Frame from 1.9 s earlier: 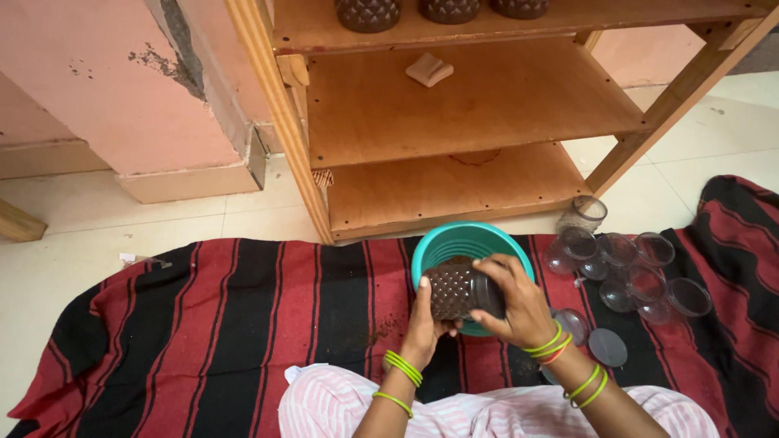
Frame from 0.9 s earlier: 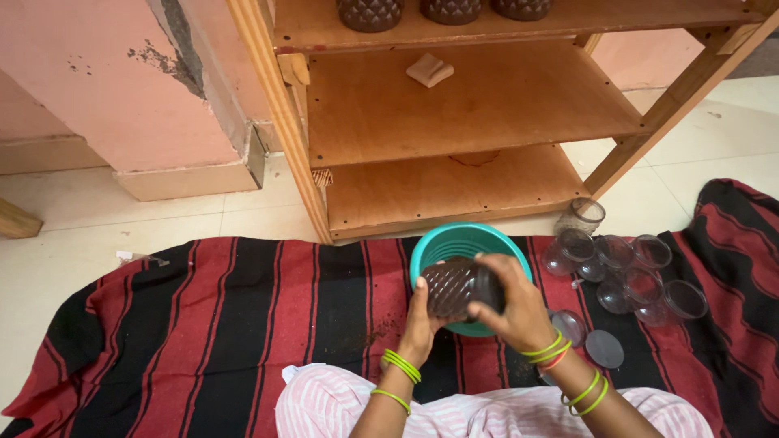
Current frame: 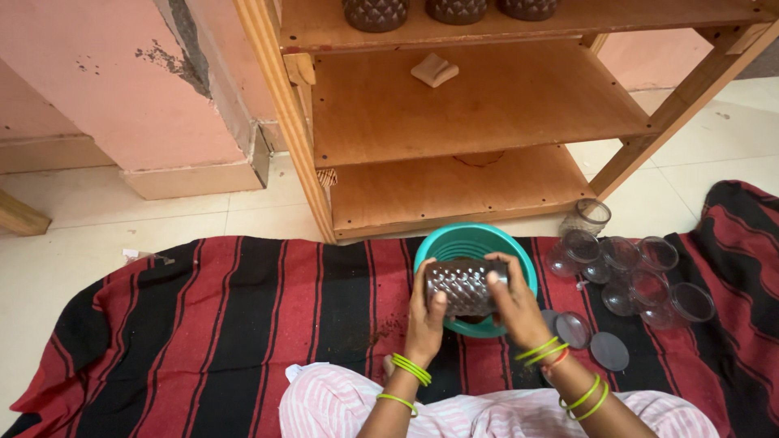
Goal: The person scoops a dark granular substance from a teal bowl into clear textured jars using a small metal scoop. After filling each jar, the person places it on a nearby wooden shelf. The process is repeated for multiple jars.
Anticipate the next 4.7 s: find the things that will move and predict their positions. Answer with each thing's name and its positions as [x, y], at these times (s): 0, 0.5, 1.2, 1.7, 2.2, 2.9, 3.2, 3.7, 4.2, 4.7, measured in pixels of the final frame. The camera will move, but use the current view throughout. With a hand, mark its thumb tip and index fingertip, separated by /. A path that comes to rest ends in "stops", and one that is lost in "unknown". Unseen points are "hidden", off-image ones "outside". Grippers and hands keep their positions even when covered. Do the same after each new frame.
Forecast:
left hand: [440, 297]/[430, 262] [428, 283]/[438, 264] [440, 298]/[430, 263] [429, 285]/[432, 262] [422, 278]/[448, 281] [433, 286]/[440, 267] [438, 296]/[436, 262] [457, 309]/[430, 260] [452, 307]/[428, 262] [445, 301]/[440, 266]
right hand: [489, 275]/[491, 263] [476, 303]/[488, 263] [487, 276]/[482, 262] [474, 298]/[488, 259] [468, 324]/[482, 271] [480, 299]/[491, 261] [492, 289]/[497, 262] [499, 277]/[486, 271] [492, 278]/[484, 268] [493, 299]/[495, 269]

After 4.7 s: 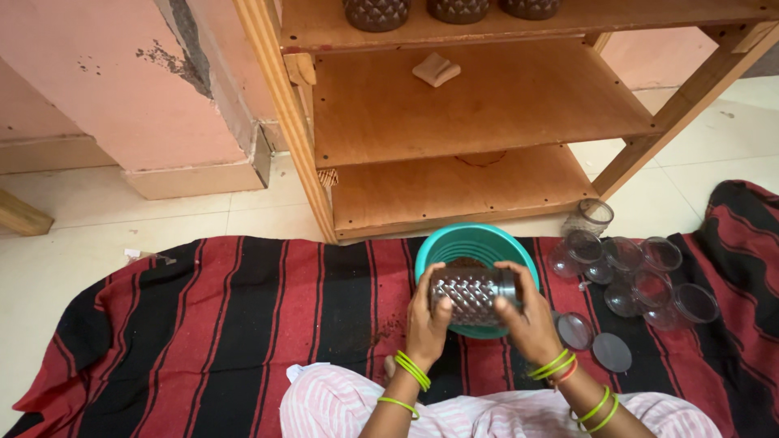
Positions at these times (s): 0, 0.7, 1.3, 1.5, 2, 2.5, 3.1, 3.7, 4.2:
filled textured jar with grey lid: [472, 296] [472, 295] [487, 289] [493, 290] [496, 297] [486, 292] [480, 294] stops
left hand: [447, 302]/[441, 267] [451, 308]/[434, 263] [463, 311]/[450, 261] [473, 321]/[455, 261] [478, 333]/[458, 266] [472, 327]/[452, 264] [459, 308]/[450, 265] [444, 289]/[452, 267] [442, 289]/[458, 272]
right hand: [495, 299]/[497, 269] [497, 293]/[499, 266] [513, 281]/[506, 252] [521, 280]/[515, 251] [526, 283]/[514, 270] [511, 297]/[511, 263] [508, 307]/[516, 262] [493, 326]/[498, 271] [495, 329]/[501, 272]

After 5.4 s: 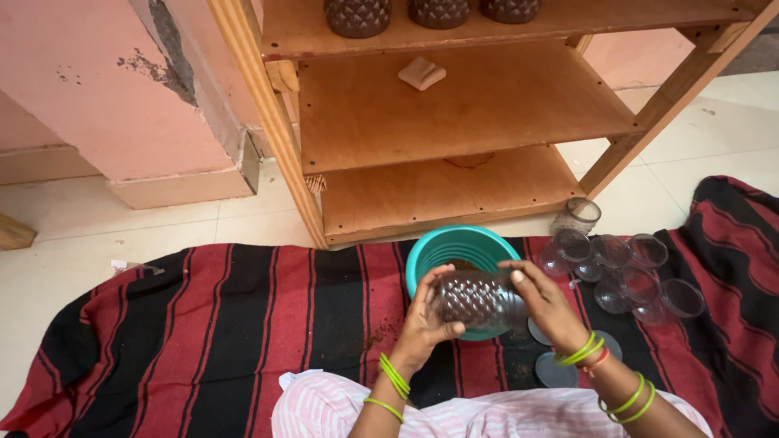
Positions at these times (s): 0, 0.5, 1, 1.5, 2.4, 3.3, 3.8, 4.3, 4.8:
filled textured jar with grey lid: [480, 299] [475, 291] [472, 290] [470, 297] [470, 286] [469, 287] [477, 288] [469, 288] [472, 292]
left hand: [466, 328]/[446, 267] [474, 328]/[439, 268] [439, 298]/[438, 269] [429, 285]/[453, 276] [462, 316]/[438, 266] [431, 293]/[434, 265] [469, 323]/[439, 264] [462, 319]/[433, 262] [437, 294]/[443, 269]
right hand: [508, 273]/[494, 262] [503, 268]/[491, 262] [489, 300]/[494, 259] [479, 329]/[484, 271] [496, 272]/[489, 256] [484, 300]/[491, 248] [503, 275]/[498, 254] [493, 277]/[492, 258] [486, 309]/[495, 258]

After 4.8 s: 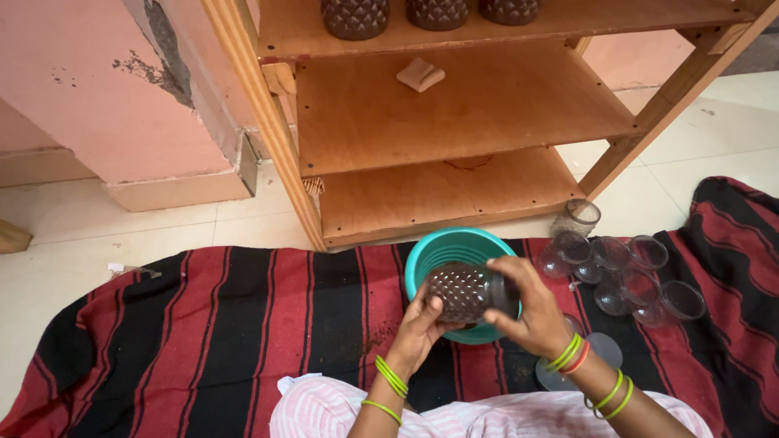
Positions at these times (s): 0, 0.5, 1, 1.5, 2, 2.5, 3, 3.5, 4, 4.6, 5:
filled textured jar with grey lid: [471, 296] [471, 298] [473, 292] [446, 282] [450, 278] [469, 279] [574, 151] outside outside [589, 6] [589, 6]
left hand: [436, 298]/[442, 272] [431, 291]/[454, 275] [464, 332]/[437, 265] [439, 317]/[428, 269] [442, 310]/[430, 264] [427, 299]/[446, 272] [396, 282]/[419, 269] [401, 284]/[421, 271] [403, 282]/[424, 270] [400, 283]/[423, 271] [390, 289]/[420, 276]
right hand: [486, 314]/[495, 262] [484, 326]/[490, 271] [498, 289]/[499, 254] [545, 260]/[512, 229] [482, 295]/[478, 249] [462, 309]/[484, 260] [550, 188]/[598, 135] [598, 27]/outside [574, 2]/outside [605, 52]/[664, 2] [612, 225]/[618, 207]

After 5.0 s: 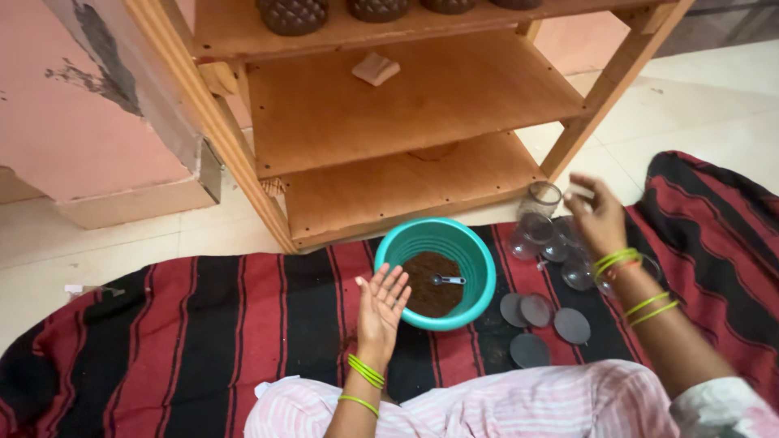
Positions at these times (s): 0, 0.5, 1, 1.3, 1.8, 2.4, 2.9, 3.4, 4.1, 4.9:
empty clear textured jar: [531, 236] [535, 239] [540, 229] [449, 269] [382, 276] [377, 275] [376, 277] [378, 280] [372, 307] [318, 356]
small metal scoop: [447, 280] [447, 280] [447, 280] [446, 280] [445, 281] [438, 265] hidden hidden hidden [455, 285]
left hand: [357, 281]/[388, 266] [355, 285]/[390, 267] [361, 281]/[393, 263] [380, 282]/[406, 264] [341, 283]/[374, 266] [337, 282]/[370, 266] [335, 284]/[368, 269] [337, 285]/[372, 270] [332, 309]/[365, 294] [258, 404]/[294, 338]
right hand: [568, 201]/[573, 183] [532, 260]/[543, 234] [549, 259]/[553, 251] [484, 298]/[481, 280] [457, 275]/[452, 268] [450, 264]/[446, 262] [441, 277]/[441, 280] [450, 286]/[451, 284] [453, 289]/[454, 289] [460, 300]/[452, 287]

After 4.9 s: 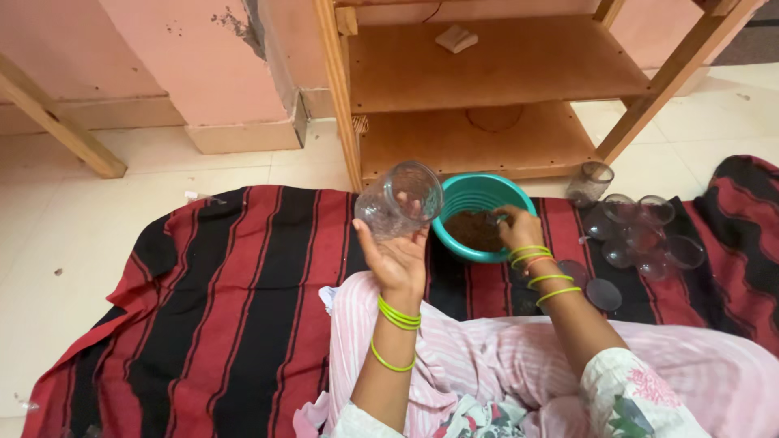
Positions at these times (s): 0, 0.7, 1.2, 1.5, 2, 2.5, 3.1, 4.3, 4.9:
empty clear textured jar: [398, 201] [365, 224] [396, 192] [426, 184] [434, 188] [442, 189] [439, 177] [424, 212] [443, 214]
round grey lid: [552, 258] [552, 258] [552, 258] [552, 258] [552, 258] [577, 244] [593, 224] stops
round dark grey lid: [555, 301] [555, 301] [555, 301] [555, 301] [567, 291] [602, 273] [594, 272] stops
left hand: [355, 223]/[380, 194] [330, 239]/[352, 224] [360, 199]/[392, 192] [389, 189]/[422, 185] [400, 188]/[431, 187] [408, 185]/[437, 184] [400, 175]/[432, 173] [385, 209]/[416, 210] [406, 207]/[430, 213]
right hand: [501, 221]/[495, 211] [509, 222]/[502, 215] [499, 223]/[497, 216] [500, 212]/[498, 206] [551, 259]/[562, 268] [557, 252]/[558, 239] [496, 222]/[497, 218] [490, 243]/[493, 237] [496, 220]/[494, 223]

